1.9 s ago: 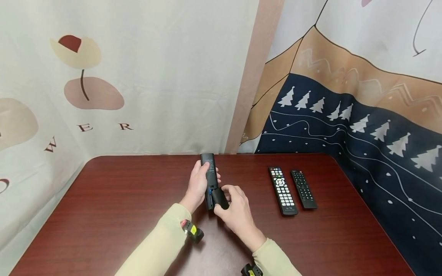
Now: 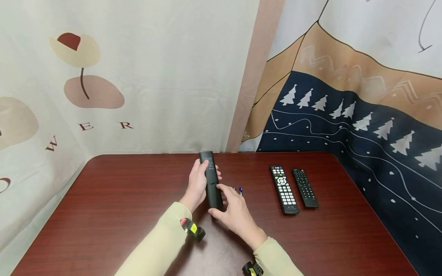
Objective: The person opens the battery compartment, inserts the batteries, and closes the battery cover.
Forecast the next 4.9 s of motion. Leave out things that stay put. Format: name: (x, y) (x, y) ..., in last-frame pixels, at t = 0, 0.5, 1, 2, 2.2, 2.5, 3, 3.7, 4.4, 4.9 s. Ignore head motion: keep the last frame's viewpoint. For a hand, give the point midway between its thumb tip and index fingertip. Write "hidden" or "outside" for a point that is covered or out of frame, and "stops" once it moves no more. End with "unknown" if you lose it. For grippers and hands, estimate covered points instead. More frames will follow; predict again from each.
black remote control: (211, 180) (210, 181) (210, 180) (213, 178) (212, 177) (209, 177) (199, 175) (176, 175) (165, 177) (160, 180)
black battery cover: (214, 197) (214, 197) (214, 197) (214, 194) (213, 194) (208, 193) (199, 191) (175, 192) hidden hidden
left hand: (202, 161) (201, 161) (203, 161) (206, 163) (206, 163) (203, 161) (193, 160) (171, 159) (162, 161) (157, 167)
right hand: (207, 197) (207, 198) (206, 197) (208, 194) (209, 194) (210, 195) (215, 194) (223, 191) (238, 186) (253, 182)

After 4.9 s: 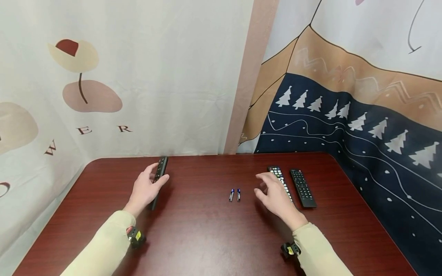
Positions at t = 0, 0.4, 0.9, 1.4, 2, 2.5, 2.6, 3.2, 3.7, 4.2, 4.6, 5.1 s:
black remote control: (158, 182) (155, 186) (151, 190) (148, 192) stops
small black remote control: (303, 188) (303, 188) (303, 188) (303, 188) (303, 188) (301, 187) (301, 187) (300, 186) (298, 182) (291, 179) (284, 179) (277, 179)
left hand: (156, 169) (153, 174) (149, 178) (146, 180) (143, 181) (142, 181) (142, 181) (140, 181) (144, 177) (152, 174) (156, 173) (161, 173)
right hand: (250, 183) (261, 181) (275, 178) (288, 178) (295, 182) (296, 184) (296, 184) (296, 184) (292, 180) (286, 177) (279, 176) (272, 175)

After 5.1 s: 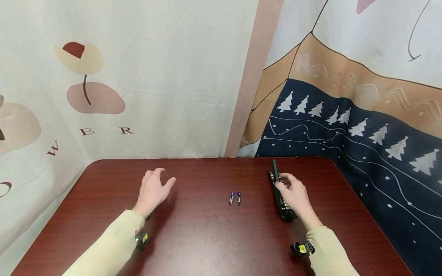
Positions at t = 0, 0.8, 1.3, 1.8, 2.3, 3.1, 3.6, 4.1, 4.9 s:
small black remote control: (278, 182) (268, 183) (260, 185) (252, 187) (247, 188) (243, 188) stops
black battery cover: hidden hidden hidden (253, 199) (249, 200) (244, 199) (244, 200) (242, 201) (240, 199)
left hand: (162, 175) (174, 174) (188, 178) (209, 184) (223, 188) (241, 198) (241, 200) stops
right hand: (273, 179) (262, 178) (257, 180) (248, 181) (243, 183) (239, 184) stops

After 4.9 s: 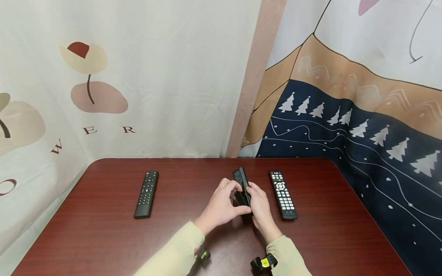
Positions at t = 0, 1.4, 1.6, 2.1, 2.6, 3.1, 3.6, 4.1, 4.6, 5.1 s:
black battery cover: (241, 199) (222, 199) (217, 197) (213, 196) (212, 197) hidden hidden hidden hidden (209, 198)
left hand: (240, 202) (218, 196) (215, 197) (211, 198) (209, 198) (209, 198) (215, 195) (226, 194) (229, 197) (230, 199)
right hand: (238, 186) (241, 184) (241, 183) (242, 183) (243, 183) (245, 183) (244, 184) (244, 182) (244, 181) (248, 180)

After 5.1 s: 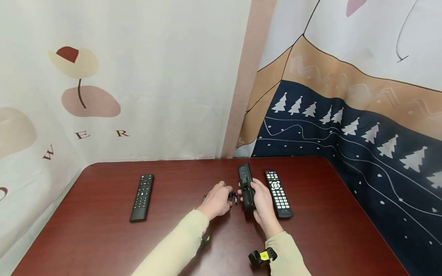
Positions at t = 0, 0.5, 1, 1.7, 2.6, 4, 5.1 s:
blue and silver battery: (230, 198) (227, 196) (224, 193) (225, 190) (232, 191) hidden hidden
left hand: (226, 200) (226, 200) (221, 195) (222, 190) (229, 190) (241, 200) (241, 202)

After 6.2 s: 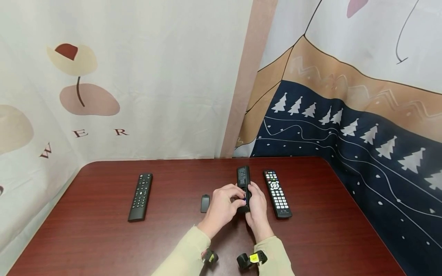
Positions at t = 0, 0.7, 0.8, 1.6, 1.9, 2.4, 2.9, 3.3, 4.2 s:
left hand: (240, 200) (239, 198) (239, 198) (233, 195) stops

